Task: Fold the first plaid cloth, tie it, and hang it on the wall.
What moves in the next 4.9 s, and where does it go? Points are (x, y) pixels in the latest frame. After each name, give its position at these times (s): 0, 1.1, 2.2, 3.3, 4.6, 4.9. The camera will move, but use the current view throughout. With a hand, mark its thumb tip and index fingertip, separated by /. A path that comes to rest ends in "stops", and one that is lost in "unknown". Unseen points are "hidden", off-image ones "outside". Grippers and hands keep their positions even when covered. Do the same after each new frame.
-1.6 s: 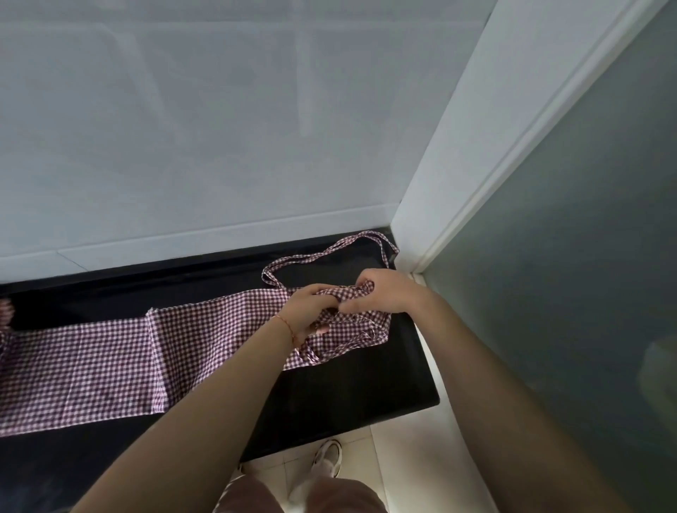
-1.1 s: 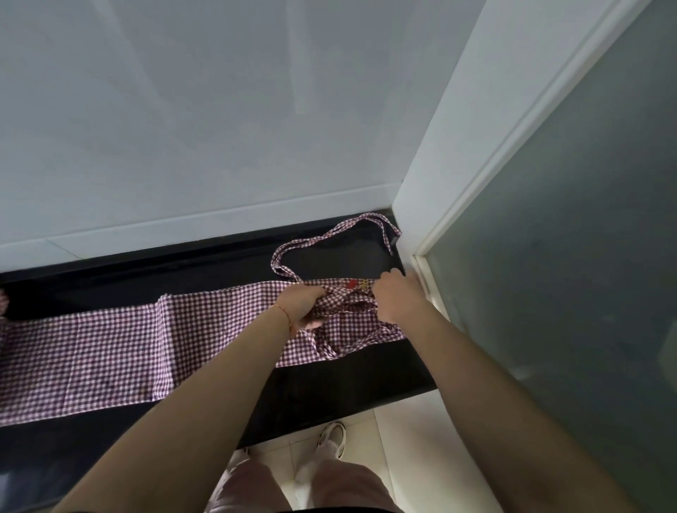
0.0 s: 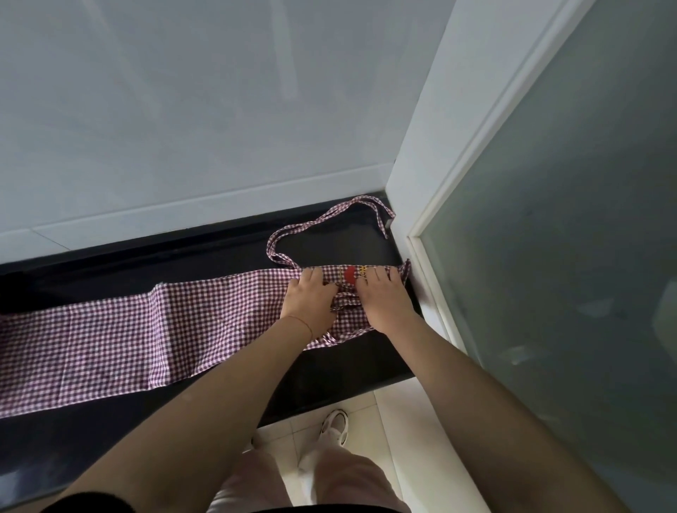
purple plaid apron with ties: (206, 323) (201, 329) (177, 317) (186, 318) stops
left hand: (333, 308)/(331, 290) (333, 302)/(318, 282) (271, 278)/(271, 283) (321, 304)/(311, 291) (286, 330)/(262, 279) (281, 335)/(249, 283)
right hand: (358, 297)/(361, 281) (386, 300)/(387, 286) (321, 328)/(332, 260) (370, 285)/(367, 288) (325, 291)/(346, 267) (333, 284)/(347, 256)

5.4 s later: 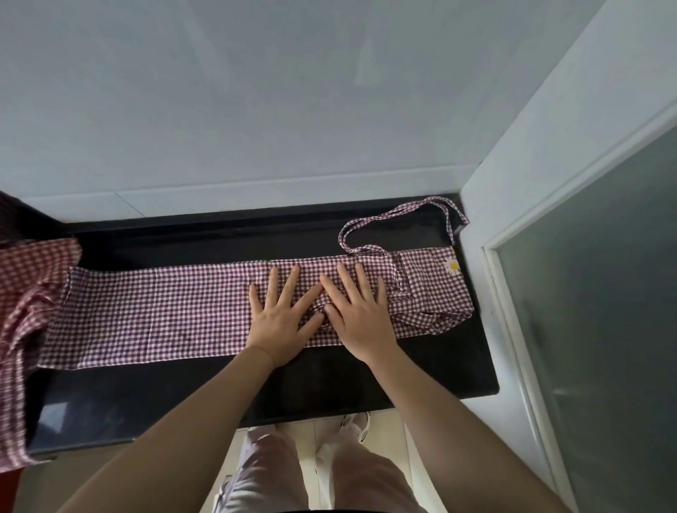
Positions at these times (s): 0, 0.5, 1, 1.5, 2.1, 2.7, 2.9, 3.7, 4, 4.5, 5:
purple plaid apron with ties: (259, 301) (259, 301) (221, 318) (134, 317) (196, 290) (317, 280) (309, 279) (309, 292) (301, 295) (301, 295) (293, 284)
left hand: (324, 312)/(318, 278) (266, 302)/(263, 270) (114, 325)/(76, 326) (102, 289)/(99, 286) (207, 230)/(225, 238) (319, 278)/(306, 240) (297, 269)/(277, 244) (281, 271)/(270, 244) (284, 289)/(277, 258) (258, 286)/(248, 261) (338, 356)/(323, 292)
right hand: (328, 303)/(328, 276) (321, 292)/(324, 266) (189, 328)/(222, 283) (152, 317)/(194, 287) (287, 263)/(281, 254) (381, 246)/(380, 258) (377, 230)/(369, 237) (381, 254)/(387, 247) (327, 285)/(333, 258) (372, 278)/(386, 253) (372, 306)/(386, 261)

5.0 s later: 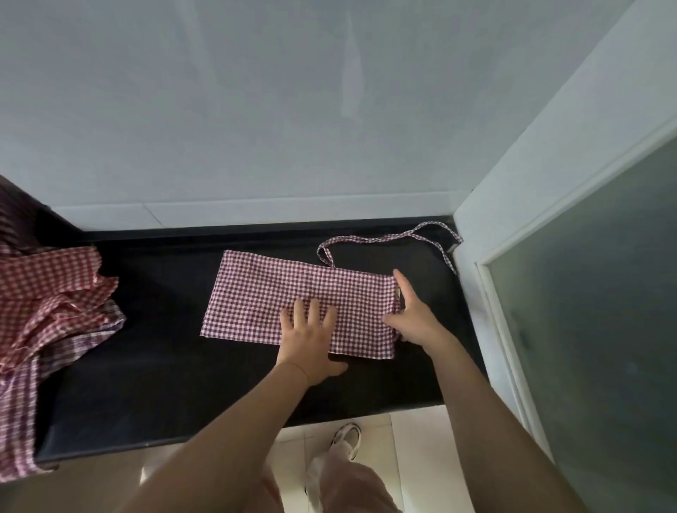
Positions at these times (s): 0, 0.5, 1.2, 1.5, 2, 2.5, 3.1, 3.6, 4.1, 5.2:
purple plaid apron with ties: (305, 294) (298, 287) (313, 320) (318, 308) (324, 283) (320, 284) (319, 285) (318, 286) (320, 324) (298, 323)
left hand: (347, 361)/(332, 301) (333, 339)/(323, 301) (297, 287)/(297, 290) (301, 275)/(299, 262) (327, 294)/(314, 261) (336, 314)/(308, 264) (336, 313)/(307, 264) (335, 313)/(308, 264) (328, 309)/(315, 273) (353, 335)/(340, 288)
right hand: (379, 314)/(390, 274) (384, 285)/(379, 281) (390, 277)/(385, 276) (389, 275)/(387, 280) (359, 306)/(377, 313) (344, 399)/(366, 397) (338, 329)/(343, 333) (328, 405)/(342, 405) (375, 289)/(395, 281) (354, 313)/(364, 290)

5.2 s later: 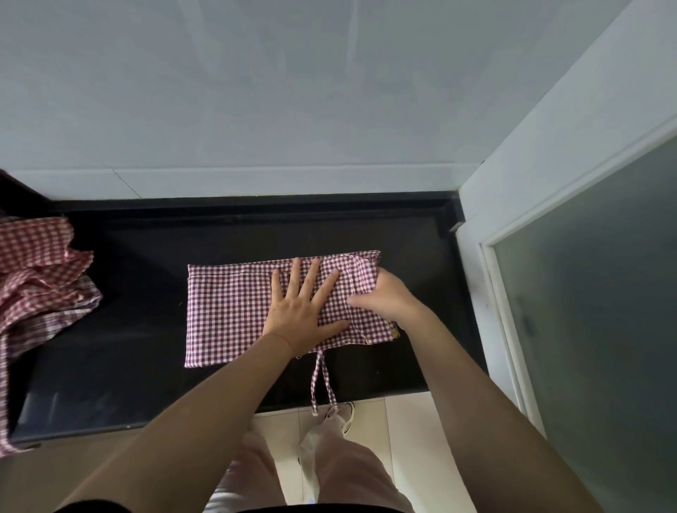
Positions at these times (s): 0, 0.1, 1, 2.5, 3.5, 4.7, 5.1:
purple plaid apron with ties: (288, 305) (292, 299) (311, 274) (309, 288) (300, 278) (309, 303) (308, 303)
left hand: (347, 318)/(334, 268) (346, 306)/(334, 260) (272, 267)/(272, 276) (321, 319)/(304, 256) (263, 257)/(266, 229) (309, 309)/(294, 281) (308, 303)/(275, 286)
right hand: (348, 295)/(360, 271) (358, 285)/(363, 270) (266, 288)/(271, 284) (322, 271)/(350, 274) (301, 321)/(302, 293) (333, 297)/(349, 295) (366, 290)/(364, 291)

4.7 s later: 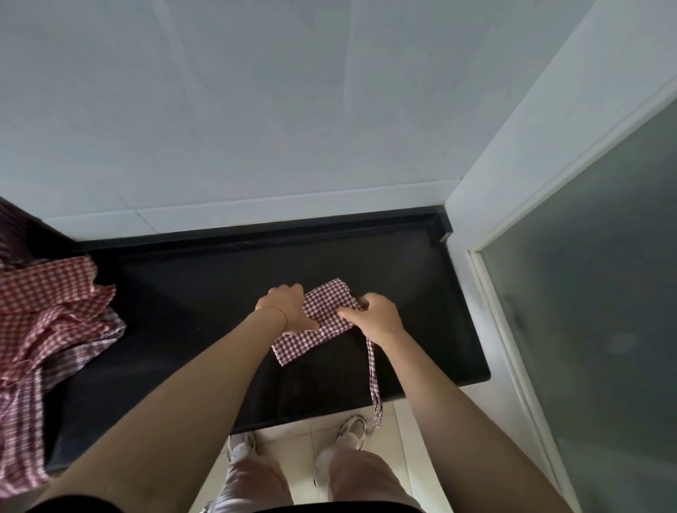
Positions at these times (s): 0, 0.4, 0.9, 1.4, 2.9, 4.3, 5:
purple plaid apron with ties: (317, 317) (316, 317) (318, 312) (327, 309) (323, 267) (322, 276) (326, 306)
left hand: (318, 323)/(301, 298) (316, 317)/(284, 304) (314, 303)/(308, 309) (318, 302)/(320, 319) (319, 281)/(330, 265) (326, 285)/(326, 297) (313, 303)/(305, 318)
right hand: (339, 310)/(353, 307) (369, 301)/(366, 302) (352, 307)/(351, 311) (334, 316)/(340, 335) (340, 301)/(332, 296) (330, 331)/(327, 338) (337, 290)/(340, 311)

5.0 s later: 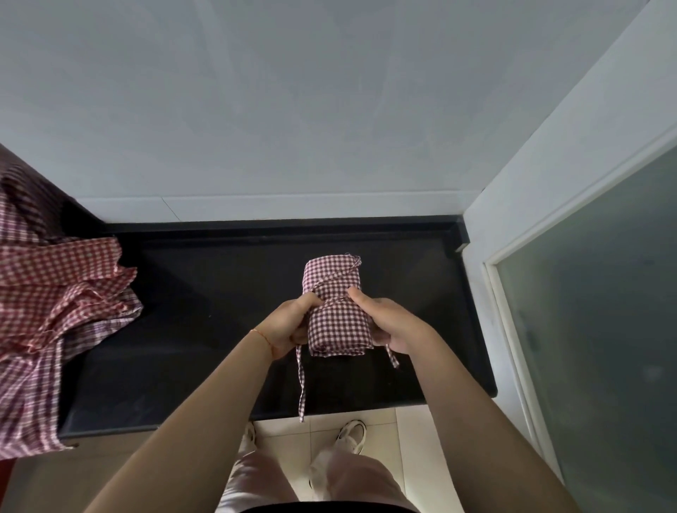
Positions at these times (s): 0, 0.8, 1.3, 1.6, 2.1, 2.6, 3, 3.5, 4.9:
purple plaid apron with ties: (335, 306) (352, 267) (330, 305) (328, 309) (336, 305) (324, 312) (326, 316) (323, 317) (328, 321)
left hand: (323, 301)/(314, 316) (335, 296)/(339, 287) (334, 307)/(330, 301) (332, 314)/(319, 304) (342, 306)/(352, 301) (347, 307)/(350, 307) (345, 292)/(346, 301) (346, 301)/(348, 311) (340, 298)/(345, 298)
right hand: (347, 291)/(349, 312) (367, 256)/(348, 281) (341, 292)/(348, 322) (355, 319)/(356, 328) (358, 322)/(359, 328) (357, 314)/(359, 319) (378, 305)/(379, 313) (339, 285)/(345, 297) (345, 305)/(349, 302)

